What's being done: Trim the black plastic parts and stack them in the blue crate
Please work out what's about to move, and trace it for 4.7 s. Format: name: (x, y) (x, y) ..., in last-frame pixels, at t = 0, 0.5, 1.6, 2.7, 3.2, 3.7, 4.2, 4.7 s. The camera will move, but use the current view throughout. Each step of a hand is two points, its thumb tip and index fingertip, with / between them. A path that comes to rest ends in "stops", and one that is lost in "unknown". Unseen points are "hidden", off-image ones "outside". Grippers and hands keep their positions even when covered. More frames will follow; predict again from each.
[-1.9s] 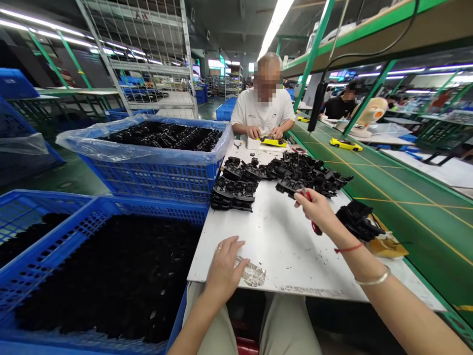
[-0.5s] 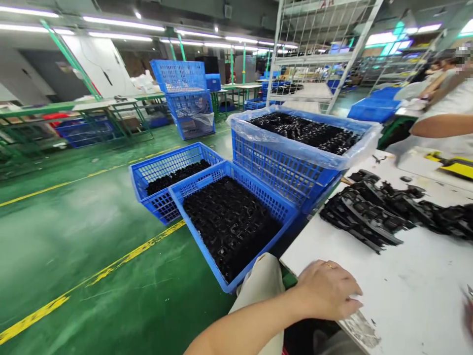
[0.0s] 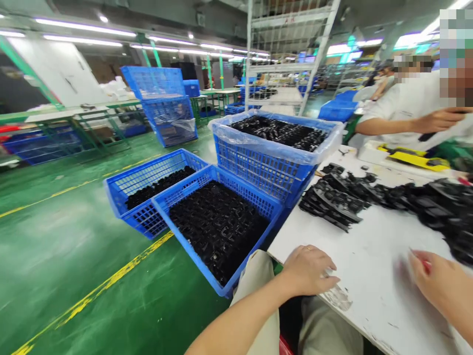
red utility knife: (426, 266) (413, 251) (413, 251) (413, 251) (413, 251) hidden hidden hidden
stack of black plastic parts: (316, 202) (316, 202) (319, 201) (321, 221) (205, 254) (51, 298) outside outside
stack of black plastic parts: (341, 213) (341, 213) (343, 205) (365, 225) (313, 212) (155, 220) outside outside
left hand: (338, 281)/(334, 271) (301, 209)/(298, 208) (320, 198)/(312, 194) (314, 210)/(317, 215) unknown
right hand: (406, 258)/(413, 261) (378, 227)/(377, 231) (348, 191)/(346, 202) (371, 202)/(357, 218) (325, 198)/(317, 213) (131, 218)/(142, 233) outside outside

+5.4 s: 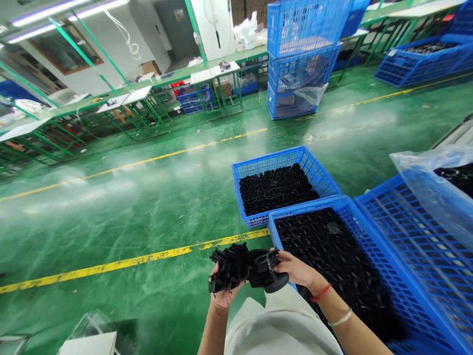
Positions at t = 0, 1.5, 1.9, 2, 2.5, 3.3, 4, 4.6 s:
stack of black plastic parts: (229, 268) hidden (249, 193) (250, 196) (254, 207) (255, 205) stops
stack of black plastic parts: (267, 269) (256, 179) (281, 181) (286, 181) (286, 186) (285, 185) (282, 184) (281, 183)
right hand: (274, 271)/(268, 260) (257, 181)/(259, 176) (281, 181)/(285, 179) (286, 182)/(290, 178) (285, 187)/(287, 184) (287, 187)/(283, 184) (284, 184)/(281, 183) (284, 182)/(279, 181)

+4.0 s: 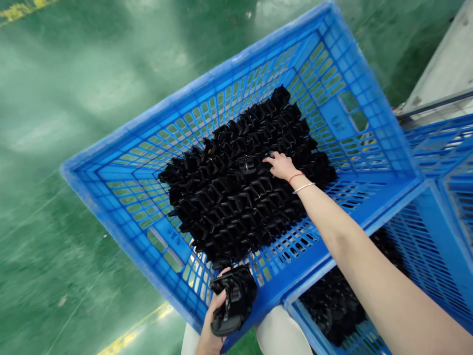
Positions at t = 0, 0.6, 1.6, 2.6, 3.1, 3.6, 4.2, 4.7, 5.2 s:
stack of black plastic parts: (234, 300) (232, 295) (230, 295) (233, 293) (233, 293) (233, 291) (232, 291) (234, 289) (230, 303)
right hand: (274, 166)/(263, 161) (273, 162)/(259, 159) (266, 169)/(258, 160) (274, 173)/(271, 165) (272, 181)/(265, 170) (269, 171)/(263, 171) (276, 179)/(266, 171) (272, 181)/(265, 169) (269, 173)/(263, 161)

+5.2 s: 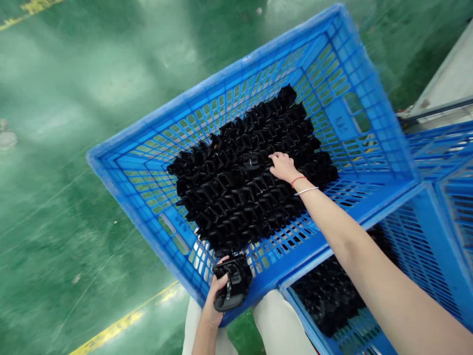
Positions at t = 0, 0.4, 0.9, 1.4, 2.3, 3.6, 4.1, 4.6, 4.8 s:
stack of black plastic parts: (232, 282) (228, 298) (214, 291) (209, 282) (205, 266) (246, 189) (249, 165) (244, 165) (248, 162)
left hand: (228, 273)/(227, 257) (225, 289)/(225, 267) (209, 282)/(217, 261) (207, 271)/(212, 252) (199, 251)/(207, 239) (234, 171)/(237, 164) (242, 171)/(243, 160) (236, 167)/(237, 167) (237, 168)/(238, 156)
right hand: (272, 169)/(267, 158) (254, 161)/(260, 158) (252, 158)/(254, 153) (243, 165)/(243, 160) (243, 175)/(248, 164) (245, 184)/(247, 173) (254, 158)/(263, 141) (248, 164)/(253, 147) (254, 155)/(256, 148)

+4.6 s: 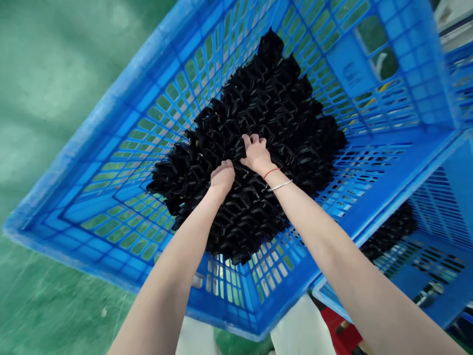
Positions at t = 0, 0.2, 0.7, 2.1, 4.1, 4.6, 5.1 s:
stack of black plastic parts: (238, 163) (241, 158) (248, 147) (252, 149) hidden hidden hidden
left hand: (229, 169)/(229, 167) (230, 170)/(228, 152) (250, 155)/(238, 137) (251, 157)/(244, 137) unknown
right hand: (243, 161)/(243, 136) (246, 147)/(246, 137) (256, 144)/(250, 134) (260, 147)/(256, 137) unknown

